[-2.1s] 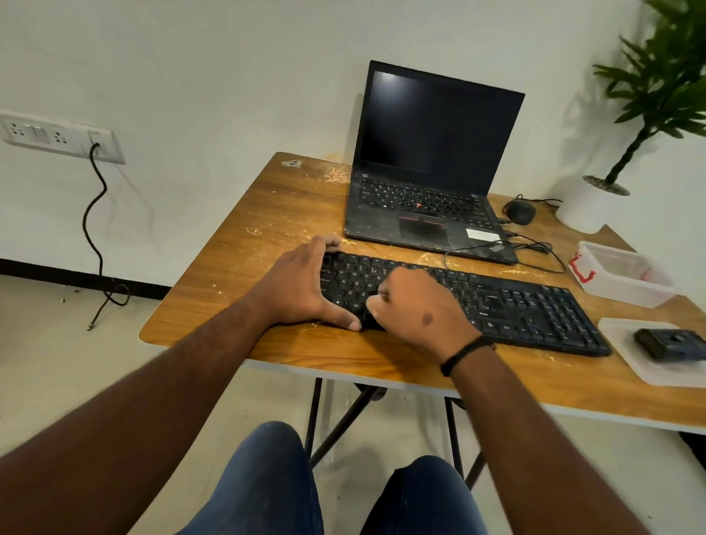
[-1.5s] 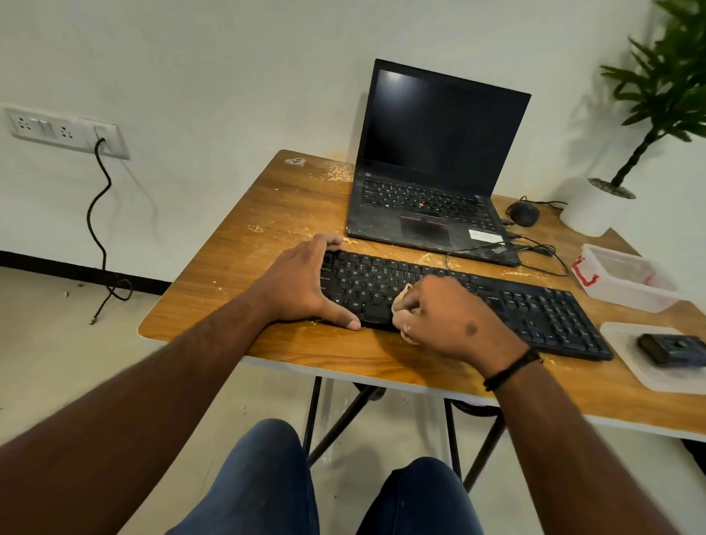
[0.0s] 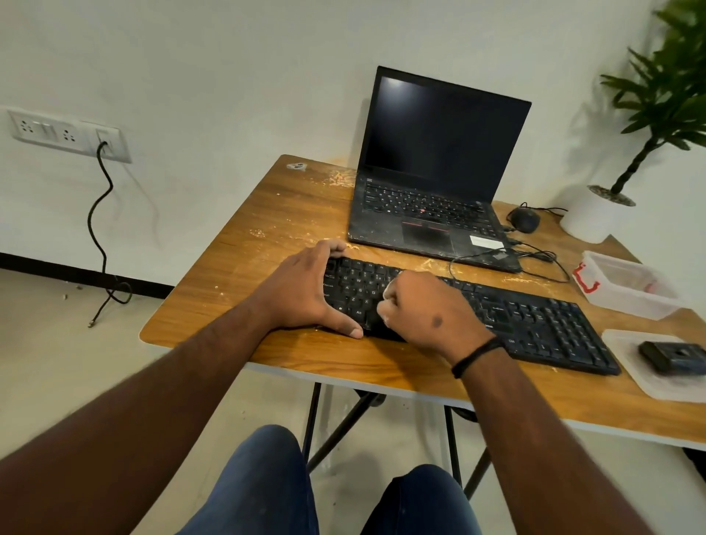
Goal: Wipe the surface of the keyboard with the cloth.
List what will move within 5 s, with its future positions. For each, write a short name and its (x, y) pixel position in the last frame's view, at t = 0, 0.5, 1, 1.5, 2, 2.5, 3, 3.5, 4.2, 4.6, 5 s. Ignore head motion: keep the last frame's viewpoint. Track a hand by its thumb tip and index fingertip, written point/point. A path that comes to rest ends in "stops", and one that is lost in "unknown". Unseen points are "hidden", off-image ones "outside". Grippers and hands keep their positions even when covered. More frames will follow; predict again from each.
beige cloth: (388, 291) (403, 295) (402, 300) (419, 294) (392, 290) (386, 259) (421, 289) (425, 282) (395, 291) (368, 294) (372, 295)
right hand: (385, 301)/(396, 320) (396, 311)/(410, 331) (396, 309)/(409, 332) (416, 297)/(423, 323) (400, 273)/(406, 297) (385, 266)/(390, 285) (421, 259)/(429, 286) (432, 263)/(430, 272) (401, 267)/(402, 278) (371, 281)/(373, 286) (378, 283)/(381, 287)

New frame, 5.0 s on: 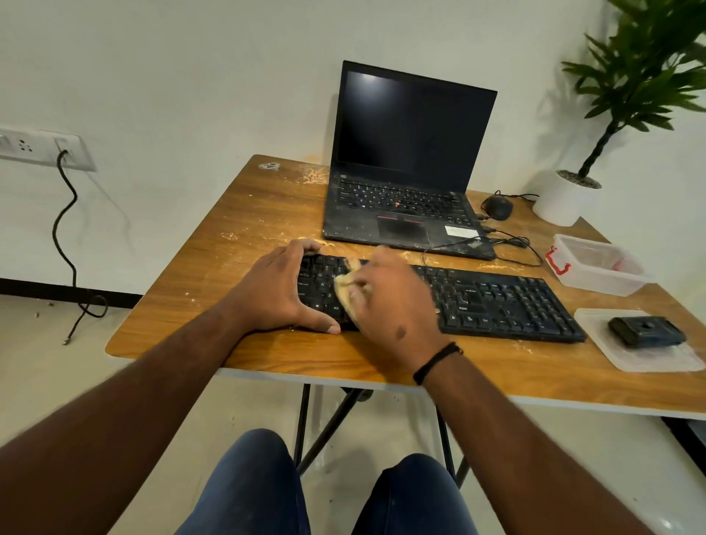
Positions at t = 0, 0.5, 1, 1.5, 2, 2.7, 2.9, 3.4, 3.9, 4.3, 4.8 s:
beige cloth: (346, 290) (383, 283) (424, 289) (413, 288) (375, 273) (403, 273) (445, 282) (409, 290) (374, 295) (441, 281) (423, 271)
right hand: (352, 278)/(355, 282) (380, 279)/(386, 282) (426, 285)/(436, 289) (419, 284)/(424, 286) (376, 265)/(381, 274) (401, 272)/(407, 276) (455, 272)/(453, 283) (406, 292)/(410, 296) (369, 295)/(371, 306) (450, 272)/(449, 284) (428, 265)/(433, 269)

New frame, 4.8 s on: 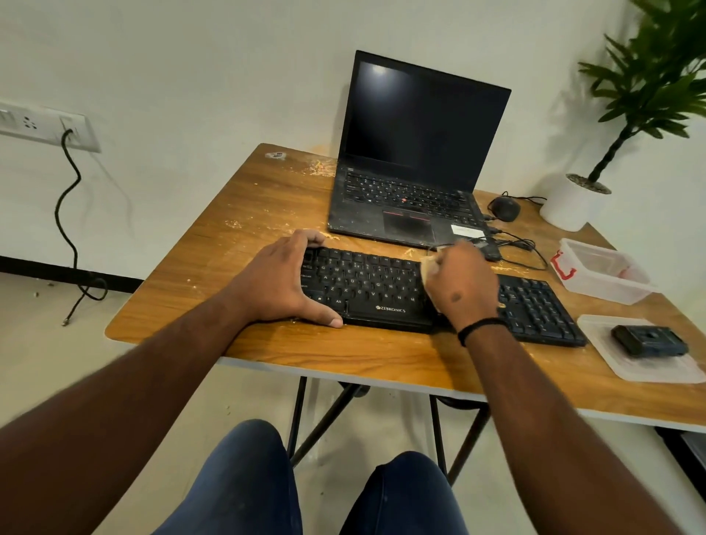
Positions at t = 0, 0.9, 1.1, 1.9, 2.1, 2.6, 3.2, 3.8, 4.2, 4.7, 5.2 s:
beige cloth: (428, 269) (423, 267) (373, 274) (431, 294) (449, 295) (441, 296) (436, 271) (458, 262) (441, 274) (418, 290) (450, 309)
left hand: (343, 324)/(327, 240) (343, 324)/(328, 240) (342, 326)/(328, 241) (342, 327)/(328, 241) (345, 326)/(329, 243) (410, 332)/(399, 278) (421, 335)/(400, 268) (421, 337)/(389, 261) (421, 338)/(390, 273) (419, 334)/(392, 267) (421, 338)/(393, 262)
right hand: (433, 264)/(438, 268) (424, 267)/(426, 288) (370, 279)/(373, 292) (433, 292)/(433, 299) (453, 288)/(452, 298) (438, 306)/(442, 302) (438, 264)/(437, 267) (469, 259)/(468, 261) (405, 265)/(408, 279) (417, 282)/(418, 285) (458, 293)/(453, 290)

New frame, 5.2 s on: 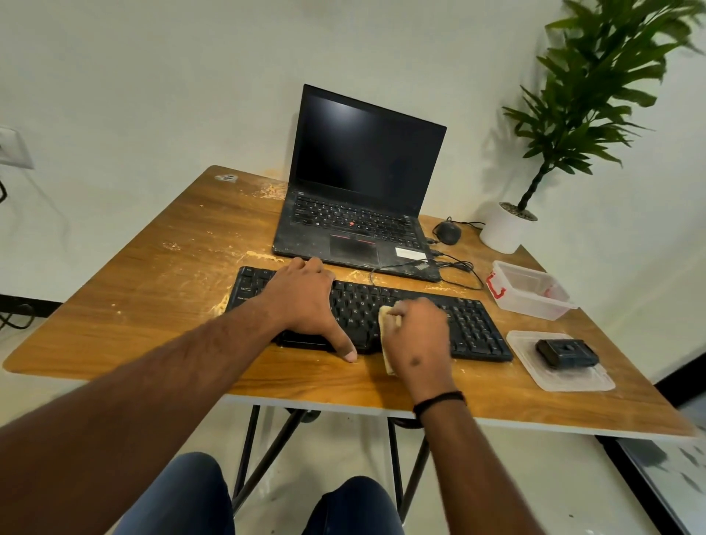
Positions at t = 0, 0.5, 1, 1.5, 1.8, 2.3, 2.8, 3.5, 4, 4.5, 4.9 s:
beige cloth: (387, 329) (400, 300) (384, 305) (380, 311) (378, 334) (396, 328) (414, 322) (405, 317) (447, 369) (459, 341) (421, 311)
left hand: (355, 358)/(334, 284) (355, 358)/(336, 275) (354, 358)/(333, 276) (356, 359)/(334, 276) (355, 358)/(333, 279) (355, 359)/(333, 275) (356, 359)/(334, 275) (355, 358)/(333, 275) (356, 359)/(335, 276) (363, 361)/(338, 280) (426, 364)/(398, 301)
right hand: (394, 313)/(390, 310) (408, 282)/(407, 280) (392, 296)/(386, 297) (386, 290)/(379, 295) (378, 328)/(374, 330) (401, 320)/(395, 323) (417, 309)/(413, 305) (411, 319)/(407, 320) (444, 346)/(436, 344) (463, 322)/(456, 320) (425, 318)/(424, 308)

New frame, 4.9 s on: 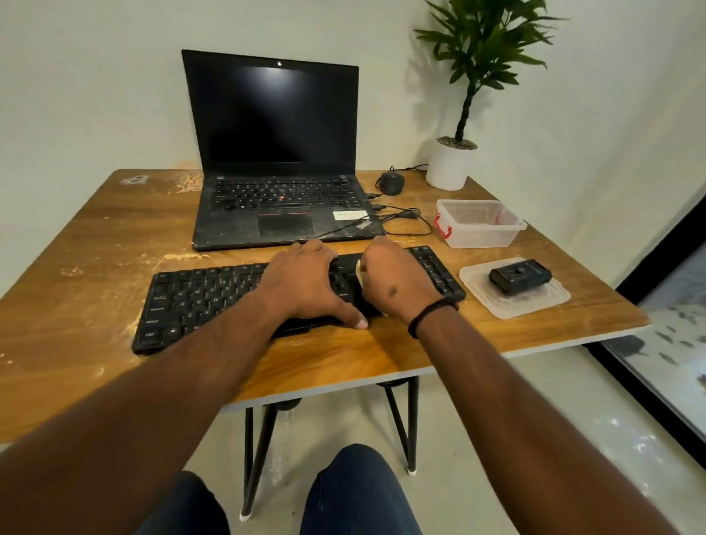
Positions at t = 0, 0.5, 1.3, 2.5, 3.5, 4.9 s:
beige cloth: (361, 272) (365, 278) (381, 265) (413, 264) (428, 285) (413, 246)
left hand: (371, 327)/(338, 267) (370, 328)/(339, 266) (367, 325)/(348, 252) stops
right hand: (366, 278)/(364, 268) (368, 284)/(367, 270) (386, 276)/(384, 261) (415, 252)/(411, 247) (432, 287)/(427, 275) (415, 237)/(413, 234)

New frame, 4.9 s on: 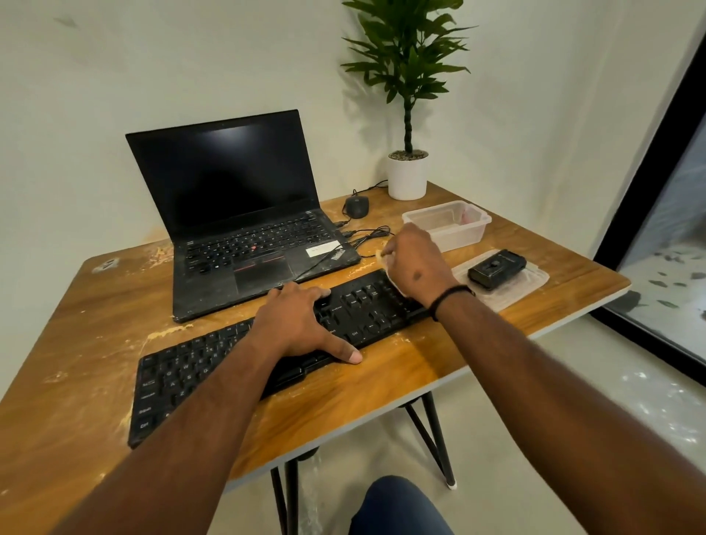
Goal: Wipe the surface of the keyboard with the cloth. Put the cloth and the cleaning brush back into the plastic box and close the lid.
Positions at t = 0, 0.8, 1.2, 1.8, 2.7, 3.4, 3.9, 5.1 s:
beige cloth: (387, 266) (393, 271) (392, 293) (360, 369) (267, 516) (318, 405) (346, 396) (496, 261)
left hand: (362, 358)/(327, 288) (358, 359)/(328, 288) (358, 358)/(328, 287) (323, 357)/(313, 336) (284, 437)/(286, 454) (296, 410)/(295, 394) (302, 402)/(325, 393) (479, 270)/(464, 264)
right hand: (387, 257)/(385, 255) (403, 262)/(402, 253) (398, 307)/(394, 294) (354, 359)/(364, 296) (286, 481)/(278, 388) (333, 423)/(328, 370) (377, 397)/(359, 392) (508, 244)/(526, 225)

